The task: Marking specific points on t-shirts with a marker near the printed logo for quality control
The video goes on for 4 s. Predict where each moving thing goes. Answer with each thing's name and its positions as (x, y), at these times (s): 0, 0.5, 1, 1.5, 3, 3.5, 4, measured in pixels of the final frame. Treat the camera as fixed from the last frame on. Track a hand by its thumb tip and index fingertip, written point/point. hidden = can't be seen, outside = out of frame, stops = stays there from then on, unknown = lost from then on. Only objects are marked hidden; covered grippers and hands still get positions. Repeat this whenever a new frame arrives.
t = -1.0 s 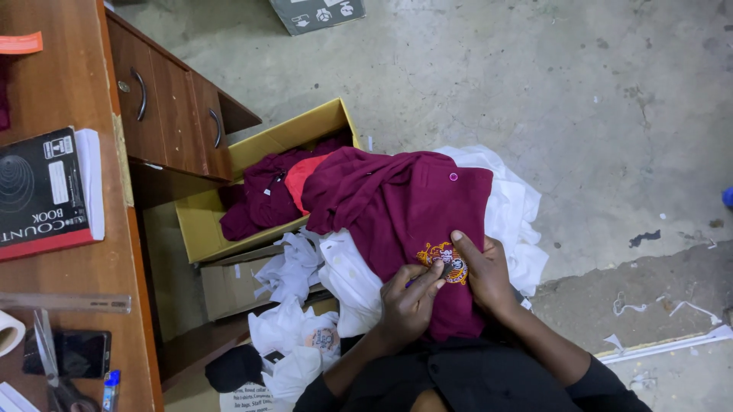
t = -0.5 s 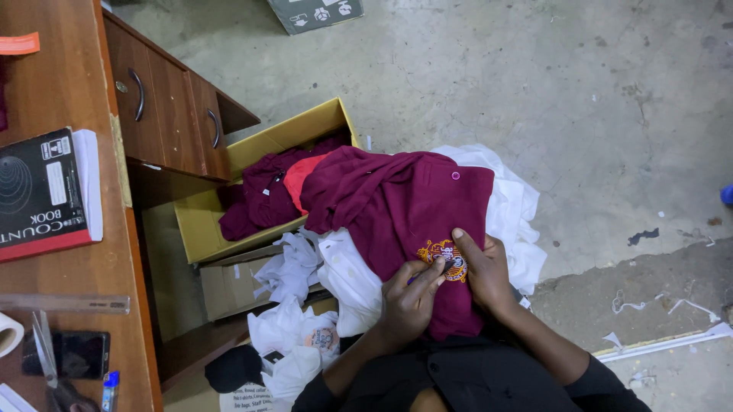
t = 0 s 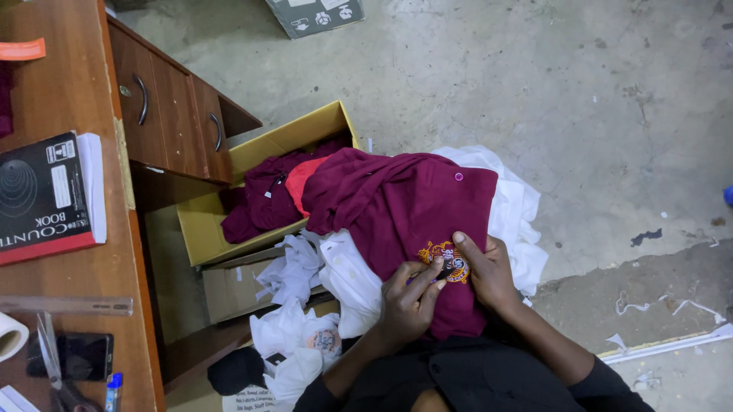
small dark pen-like tool: (439, 274) (438, 272) (438, 273) (437, 270) (439, 267) (436, 268) (427, 310)
left hand: (440, 280)/(439, 258) (440, 278)/(436, 260) (439, 278)/(437, 259) (440, 278)/(436, 257) (440, 273)/(436, 254) (435, 269)/(435, 252) (450, 327)/(476, 319)
right hand: (455, 235)/(467, 263) (453, 237)/(464, 264) (454, 238)/(465, 264) (454, 236)/(466, 264) (455, 236)/(464, 263) (459, 236)/(464, 261) (481, 226)/(485, 262)

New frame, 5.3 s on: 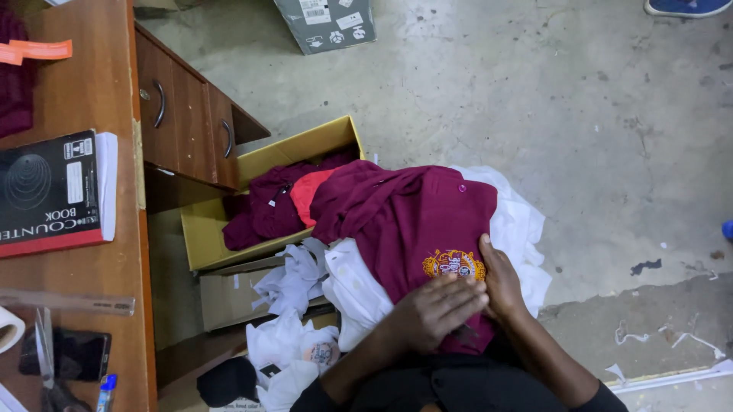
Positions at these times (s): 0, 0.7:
left hand: (461, 315)/(485, 297) (390, 244)/(391, 222)
right hand: (483, 233)/(477, 268) (487, 234)/(461, 258)

